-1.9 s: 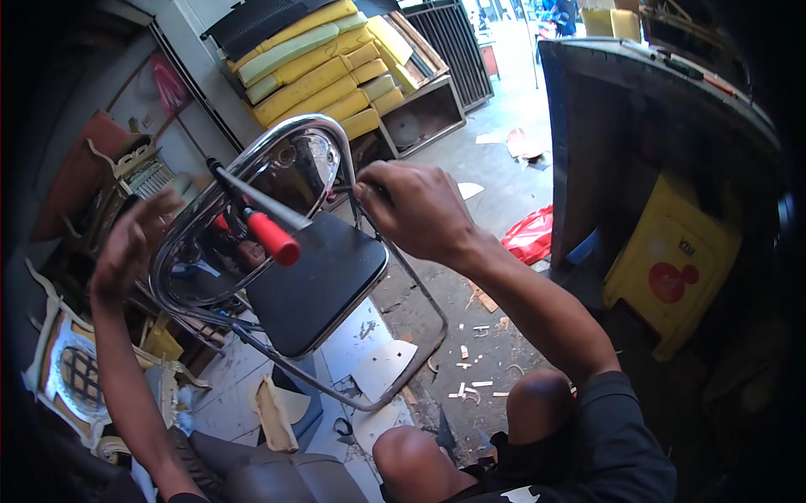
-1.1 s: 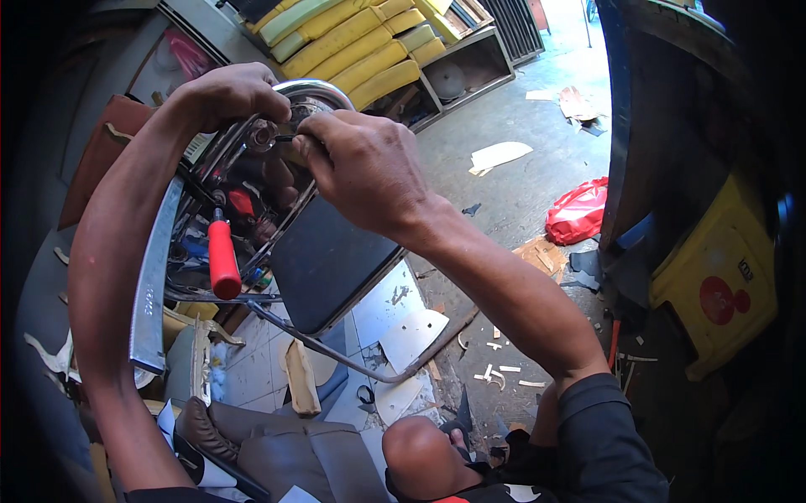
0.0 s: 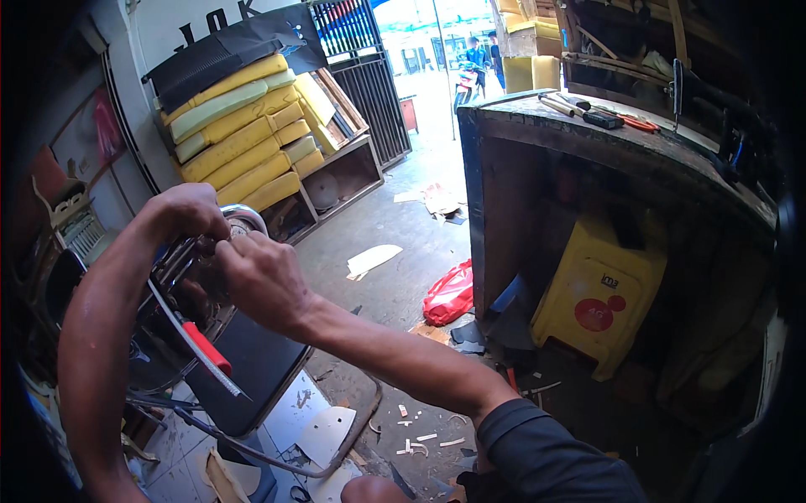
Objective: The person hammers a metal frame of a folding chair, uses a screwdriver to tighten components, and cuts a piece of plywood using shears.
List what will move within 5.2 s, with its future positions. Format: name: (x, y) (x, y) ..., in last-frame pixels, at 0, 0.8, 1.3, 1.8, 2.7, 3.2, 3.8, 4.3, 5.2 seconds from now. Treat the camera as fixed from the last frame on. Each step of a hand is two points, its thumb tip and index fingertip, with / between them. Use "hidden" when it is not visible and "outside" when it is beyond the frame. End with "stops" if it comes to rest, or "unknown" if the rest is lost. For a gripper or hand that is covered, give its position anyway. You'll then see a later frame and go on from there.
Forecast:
bar clamp with red handle: (189, 333) (189, 333) (189, 333) (189, 333) (189, 333) (189, 333) (192, 328) (158, 313) (140, 311)
thin black pen-like tool: hidden (258, 246) (256, 245) (252, 245) (302, 245) (331, 245) hidden hidden hidden
left hand: (214, 239)/(201, 234) (213, 240)/(210, 243) (215, 240)/(209, 241) (216, 242)/(209, 239) (224, 252)/(245, 245) (192, 204)/(189, 208) (154, 327)/(145, 322) (156, 322)/(145, 321) (156, 320)/(144, 321)
right hand: (221, 261)/(229, 259) (271, 248)/(273, 243) (264, 243)/(269, 244) (255, 241)/(263, 240) (262, 255)/(266, 256) (333, 251)/(335, 273) (261, 347)/(254, 370) (227, 361)/(221, 340) (224, 373)/(213, 332)

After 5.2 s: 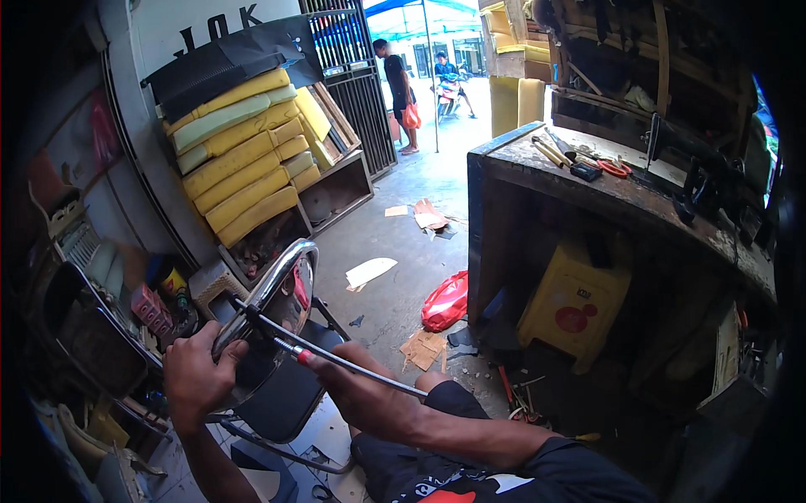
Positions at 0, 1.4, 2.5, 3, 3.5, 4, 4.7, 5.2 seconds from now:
bar clamp with red handle: (309, 347) (309, 353) (292, 359) (297, 358) (296, 357) (293, 366) stops
left hand: (242, 346)/(223, 347) (244, 344)/(225, 343) (278, 333)/(231, 305) (277, 335)/(233, 306) (273, 334)/(231, 304) (274, 326)/(231, 297) stops
right hand: (326, 382)/(315, 351) (325, 364)/(322, 371) (324, 367)/(336, 367) (332, 375)/(336, 358) (331, 377)/(336, 360) (336, 373)/(346, 359) (338, 364)/(342, 359) (339, 376)/(340, 348)

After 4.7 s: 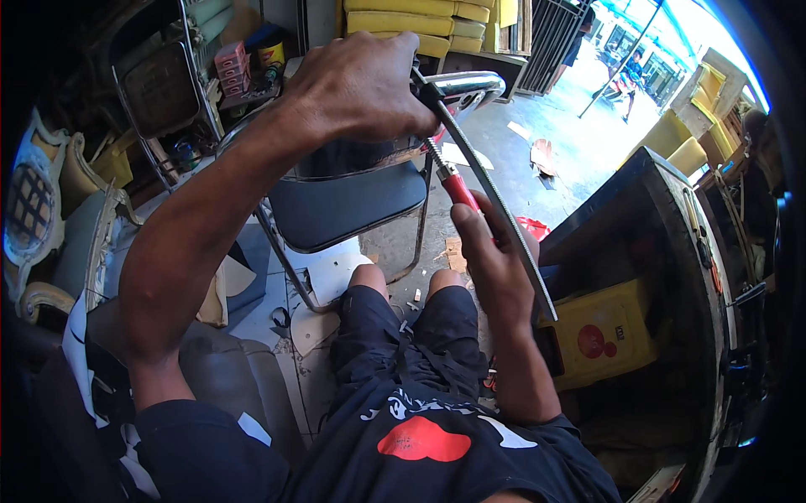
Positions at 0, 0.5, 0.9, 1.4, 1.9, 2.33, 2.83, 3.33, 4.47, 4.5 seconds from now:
bar clamp with red handle: (466, 176) (468, 178) (468, 174) (463, 173) (463, 171) (474, 166) (495, 146) (464, 178) stops
left hand: (423, 124)/(395, 69) (423, 122)/(392, 70) (387, 116)/(387, 69) (381, 115)/(390, 66) (376, 131)/(374, 96) (371, 134)/(354, 117) (371, 136)/(353, 113) (366, 134)/(378, 98) (366, 128)/(365, 95) (366, 130)/(365, 97)
right hand: (465, 209)/(460, 207) (455, 222)/(471, 196) (451, 210)/(464, 188) (444, 201)/(451, 189) (448, 204)/(455, 193) (449, 203)/(450, 193) (482, 182)/(483, 176) (448, 203)/(445, 203) (473, 212)/(437, 245) (471, 214)/(435, 248)

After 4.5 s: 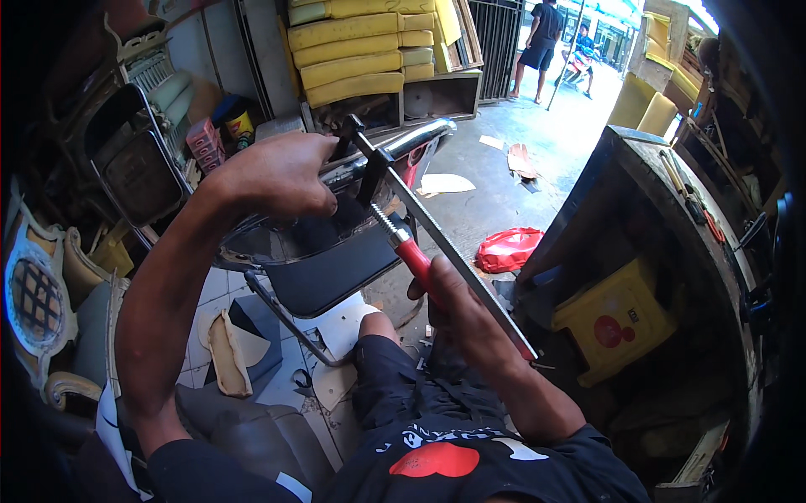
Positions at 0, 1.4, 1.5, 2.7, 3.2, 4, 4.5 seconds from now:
bar clamp with red handle: (418, 229) (569, 231) (563, 256) (502, 309) stops
half-oval two-tone plywood panel: hidden (255, 187) (256, 173) (453, 361) (445, 352) (448, 349) (462, 324)
orange-handled shears: hidden hidden hidden (517, 394) (517, 394) (531, 416) (508, 412)
left hand: (324, 205)/(319, 170) (243, 206)/(250, 193) (195, 171)/(199, 171) (436, 351)/(439, 347) (432, 355)/(435, 351) (431, 350)/(435, 346) (442, 323)/(449, 318)
right hand: (439, 261)/(416, 297) (578, 243)/(569, 253) (571, 257)/(566, 268) (501, 432)/(500, 431) (530, 390)/(535, 386) (526, 428)/(533, 426) (501, 403)/(511, 406)

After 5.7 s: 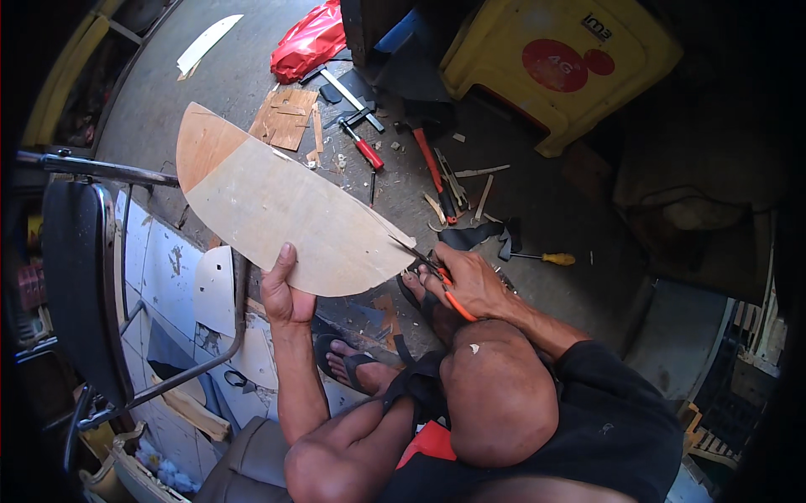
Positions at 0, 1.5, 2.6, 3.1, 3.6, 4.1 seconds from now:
half-oval two-tone plywood panel: (283, 211) (286, 226) (287, 212) (309, 208) (303, 204) (335, 207)
orange-handled shears: (436, 272) (428, 271) (451, 265) (446, 262) (449, 262) (408, 199)
left hand: (287, 246)/(277, 219) (295, 264)/(287, 235) (302, 261)/(289, 229) (325, 258)/(315, 226) (327, 266)/(317, 231) (353, 293)/(345, 254)
right hand: (428, 274)/(444, 269) (422, 276)/(433, 265) (430, 276)/(436, 274) (409, 263)/(436, 262) (410, 257)/(438, 273) (371, 194)/(406, 199)

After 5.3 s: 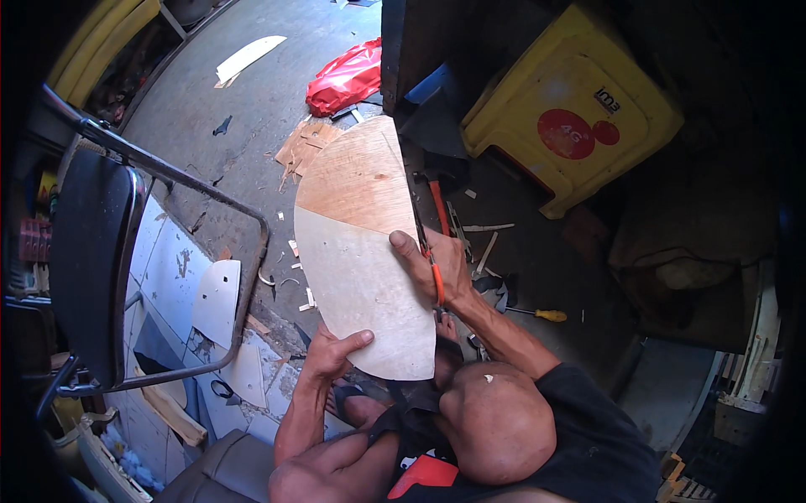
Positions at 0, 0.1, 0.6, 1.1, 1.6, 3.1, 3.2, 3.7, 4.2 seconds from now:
half-oval two-tone plywood panel: (364, 249) (363, 249) (360, 251) (356, 254) (360, 273) (364, 284) (364, 288) (361, 293) (361, 299)
left hand: (370, 336)/(364, 301) (370, 338)/(363, 301) (367, 340)/(359, 304) (365, 340)/(357, 304) (369, 356)/(367, 324) (365, 365)/(364, 338) (366, 368)/(364, 340) (359, 374)/(357, 347) (359, 379)/(358, 352)
right hand: (393, 236)/(409, 247) (391, 236)/(408, 247) (388, 237)/(408, 248) (388, 244)/(410, 260) (391, 235)/(417, 250) (405, 235)/(418, 260) (405, 237)/(419, 265) (402, 242)/(417, 256) (405, 235)/(415, 256)

